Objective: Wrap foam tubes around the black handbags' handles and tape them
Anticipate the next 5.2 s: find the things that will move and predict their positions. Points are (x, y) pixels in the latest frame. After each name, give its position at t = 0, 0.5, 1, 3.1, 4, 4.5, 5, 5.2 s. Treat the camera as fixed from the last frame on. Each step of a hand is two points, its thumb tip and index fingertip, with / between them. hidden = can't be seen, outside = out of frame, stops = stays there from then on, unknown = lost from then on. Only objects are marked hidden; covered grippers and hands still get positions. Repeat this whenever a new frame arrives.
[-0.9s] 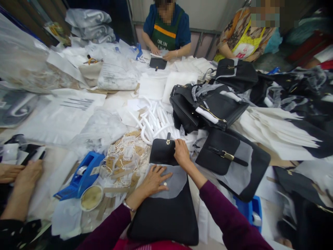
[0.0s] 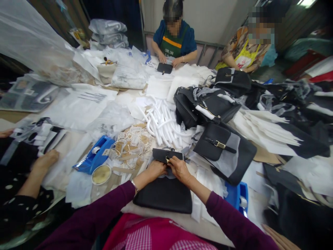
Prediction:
black handbag with gold clasp: (165, 184) (168, 183) (168, 183) (153, 185) (160, 187) (165, 182) (163, 189) (163, 189)
right hand: (170, 165)/(169, 166) (168, 170)/(166, 171) (166, 171)/(165, 173) (159, 185)/(157, 182) (155, 183)/(154, 182) (158, 181)/(159, 177) (184, 212)/(180, 203) (192, 226)/(193, 215)

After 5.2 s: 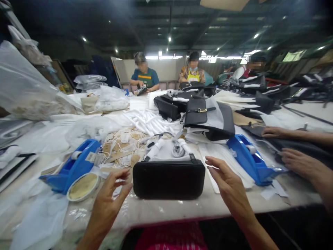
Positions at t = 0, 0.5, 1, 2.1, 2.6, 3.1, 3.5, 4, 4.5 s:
left hand: (133, 184)/(129, 172) (142, 157)/(144, 159) (147, 173)/(144, 164) (141, 171)/(138, 162) (130, 170)/(139, 172) (140, 170)/(140, 170) (144, 164)/(147, 161) (144, 164)/(144, 160) (142, 166)/(138, 165)
right hand: (211, 168)/(207, 159) (165, 154)/(159, 153) (155, 158)/(154, 163) (151, 174)/(152, 171) (148, 171)/(146, 170) (148, 172)/(143, 171) (147, 172)/(142, 173) (151, 172)/(146, 172) (142, 173)/(139, 172)

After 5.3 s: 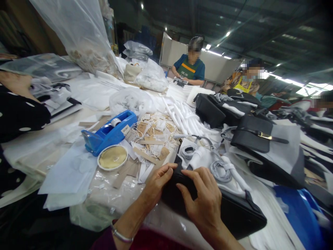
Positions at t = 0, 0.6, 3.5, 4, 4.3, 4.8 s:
left hand: (172, 168)/(180, 168) (185, 166)/(183, 156) (174, 159)/(174, 157) (185, 182)/(186, 169) (188, 178)/(186, 170) (189, 172)/(184, 166)
right hand: (183, 182)/(184, 175) (183, 184)/(182, 178) (272, 218)/(256, 192) (252, 208)/(244, 190) (248, 199)/(243, 194) (238, 191)/(239, 193)

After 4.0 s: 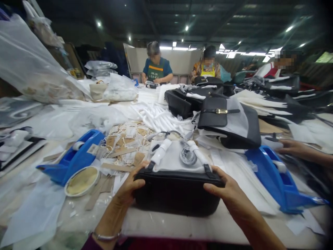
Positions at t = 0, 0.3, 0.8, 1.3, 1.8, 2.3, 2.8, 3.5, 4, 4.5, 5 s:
black handbag with gold clasp: (177, 181) (176, 179) (174, 178) (175, 177) (174, 178) (174, 168) (173, 171) (175, 178) stops
white foam tube: hidden hidden hidden hidden hidden hidden (174, 117) (223, 177) (223, 187) (205, 165) (215, 174)
left hand: (143, 182)/(149, 169) (150, 177)/(152, 169) (153, 170)/(152, 166) (155, 167)/(150, 168) (181, 167)/(176, 166) (178, 169)/(176, 164) (175, 175)/(176, 167) (177, 175)/(182, 167) stops
right hand: (206, 183)/(205, 169) (201, 177)/(203, 172) (199, 171)/(204, 173) (195, 168)/(200, 174) (195, 168)/(199, 172) (189, 127)/(185, 126) (179, 120)/(176, 119) (237, 187)/(227, 177) (242, 195)/(227, 188) (208, 173)/(202, 170) (219, 182)/(213, 175)

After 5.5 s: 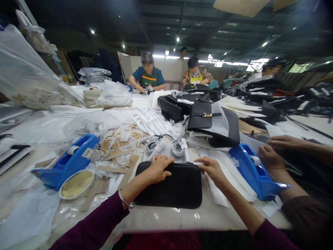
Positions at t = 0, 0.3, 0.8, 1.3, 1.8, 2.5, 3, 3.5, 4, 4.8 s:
left hand: (170, 173)/(174, 166) (170, 174)/(174, 167) (171, 174)/(174, 166) (171, 174)/(175, 167) (153, 162)/(154, 151) (144, 154)/(147, 155) (146, 171)/(148, 159) (149, 169)/(150, 165) (145, 168)/(144, 167) (155, 153)/(155, 146)
right hand: (196, 166)/(194, 164) (195, 169)/(193, 165) (193, 167)/(191, 164) (197, 164)/(194, 155) (167, 177)/(166, 170) (170, 178)/(159, 171) (170, 179)/(155, 170) (169, 179)/(152, 171) (166, 182)/(157, 169) (164, 179)/(167, 167)

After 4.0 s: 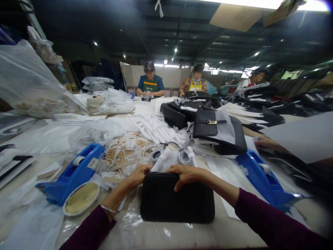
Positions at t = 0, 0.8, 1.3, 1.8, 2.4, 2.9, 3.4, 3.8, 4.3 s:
black handbag with gold clasp: (177, 188) (177, 188) (177, 188) (177, 189) (175, 185) (175, 185) (171, 184) (170, 183) (172, 184)
flat white foam strip: hidden (241, 184) (241, 184) (241, 184) (241, 184) (241, 184) (241, 184) (228, 185) (232, 184)
left hand: (155, 179)/(153, 178) (163, 162)/(162, 155) (162, 155)/(156, 145) unknown
right hand: (177, 194)/(166, 179) (174, 191)/(176, 176) (173, 190)/(172, 172) (175, 192)/(171, 173) (179, 185)/(180, 171) (187, 188)/(183, 177) (250, 207)/(243, 210) (228, 197)/(227, 193) (228, 176)/(223, 175)

